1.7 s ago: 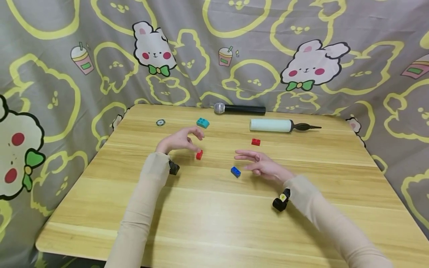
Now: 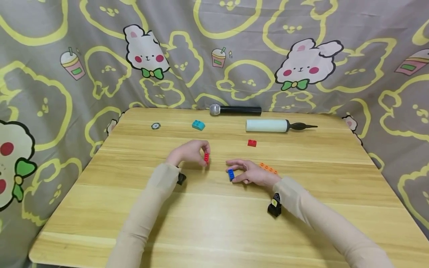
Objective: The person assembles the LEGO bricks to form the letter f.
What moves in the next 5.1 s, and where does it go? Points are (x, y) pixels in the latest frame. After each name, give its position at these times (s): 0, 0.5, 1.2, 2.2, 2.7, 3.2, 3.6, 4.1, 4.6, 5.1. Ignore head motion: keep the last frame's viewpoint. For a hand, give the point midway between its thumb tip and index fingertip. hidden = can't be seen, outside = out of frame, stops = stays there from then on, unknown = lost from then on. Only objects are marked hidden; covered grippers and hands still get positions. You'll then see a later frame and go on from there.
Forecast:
small red brick: (206, 158) (227, 165) (232, 170) (231, 171) (230, 171) (230, 169) stops
left hand: (207, 161) (227, 168) (233, 174) (233, 175) (232, 175) (232, 172) (231, 174) (232, 172) stops
right hand: (229, 172) (230, 172) (230, 172) (230, 172) (229, 172) (229, 172) (230, 172) (247, 166) (272, 168) (270, 172)

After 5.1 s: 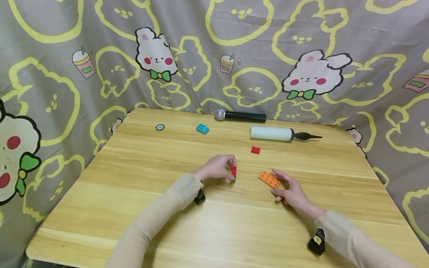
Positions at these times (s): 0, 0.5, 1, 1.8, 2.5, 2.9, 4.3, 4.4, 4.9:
flat orange brick plate: (269, 179) (269, 182) (254, 177) (240, 173) (236, 172) stops
right hand: (274, 180) (274, 178) (262, 172) (246, 166) (243, 168) (241, 168) (241, 169) (241, 169) (261, 151)

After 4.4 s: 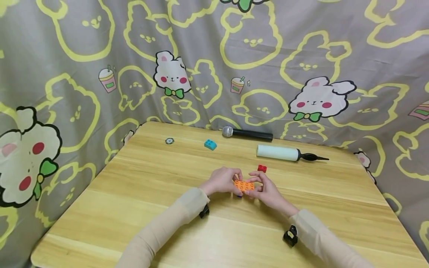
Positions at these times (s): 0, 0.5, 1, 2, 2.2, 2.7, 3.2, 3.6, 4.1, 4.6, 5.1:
small red brick: (262, 168) (262, 168) (262, 168) (259, 171) (259, 171) (259, 171) (256, 175) (249, 176) (244, 182) stops
right hand: (249, 184) (268, 167) (267, 164) (262, 166) (261, 166) (261, 167) (259, 170) (253, 173) (247, 177) (246, 178) (244, 180)

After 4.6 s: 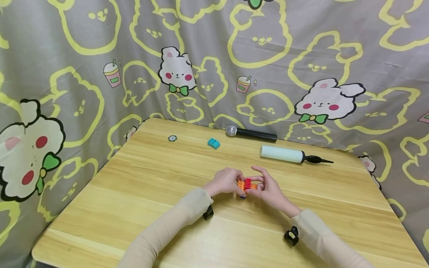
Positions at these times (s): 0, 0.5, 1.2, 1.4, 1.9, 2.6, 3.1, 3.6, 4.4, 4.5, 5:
left hand: (245, 191) (245, 191) (246, 190) (246, 190) (245, 192) (238, 186) (226, 176) (243, 190) (243, 185) stops
right hand: (250, 179) (248, 181) (247, 183) (247, 183) (248, 185) (245, 185) (244, 185) (241, 182) (248, 178) stops

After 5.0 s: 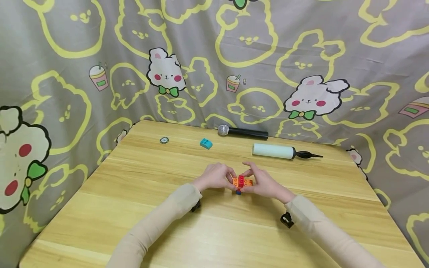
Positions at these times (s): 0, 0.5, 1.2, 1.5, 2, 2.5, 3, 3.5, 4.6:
teal brick: (206, 144) (206, 144) (206, 144) (206, 144) (206, 144) (207, 146) (212, 151) (237, 169) (245, 177)
left hand: (237, 185) (237, 185) (235, 181) (223, 164) (211, 148) (207, 147) (211, 151) (234, 171) (243, 178)

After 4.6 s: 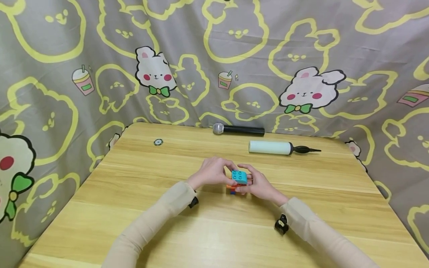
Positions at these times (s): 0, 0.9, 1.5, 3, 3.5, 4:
small blue brick: (233, 193) (233, 192) (233, 193) (232, 195) (233, 193) (237, 182)
small red brick: hidden hidden hidden hidden (233, 188) (237, 176)
flat orange brick plate: (234, 186) (233, 184) (233, 186) (235, 186) (236, 182) (240, 171)
small red brick: hidden hidden hidden hidden (235, 179) (238, 167)
teal brick: (239, 177) (240, 177) (240, 178) (240, 180) (239, 173) (244, 162)
left hand: (238, 179) (239, 179) (238, 179) (230, 185) (231, 183) (235, 172)
right hand: (237, 178) (237, 178) (240, 178) (243, 180) (245, 177) (248, 172)

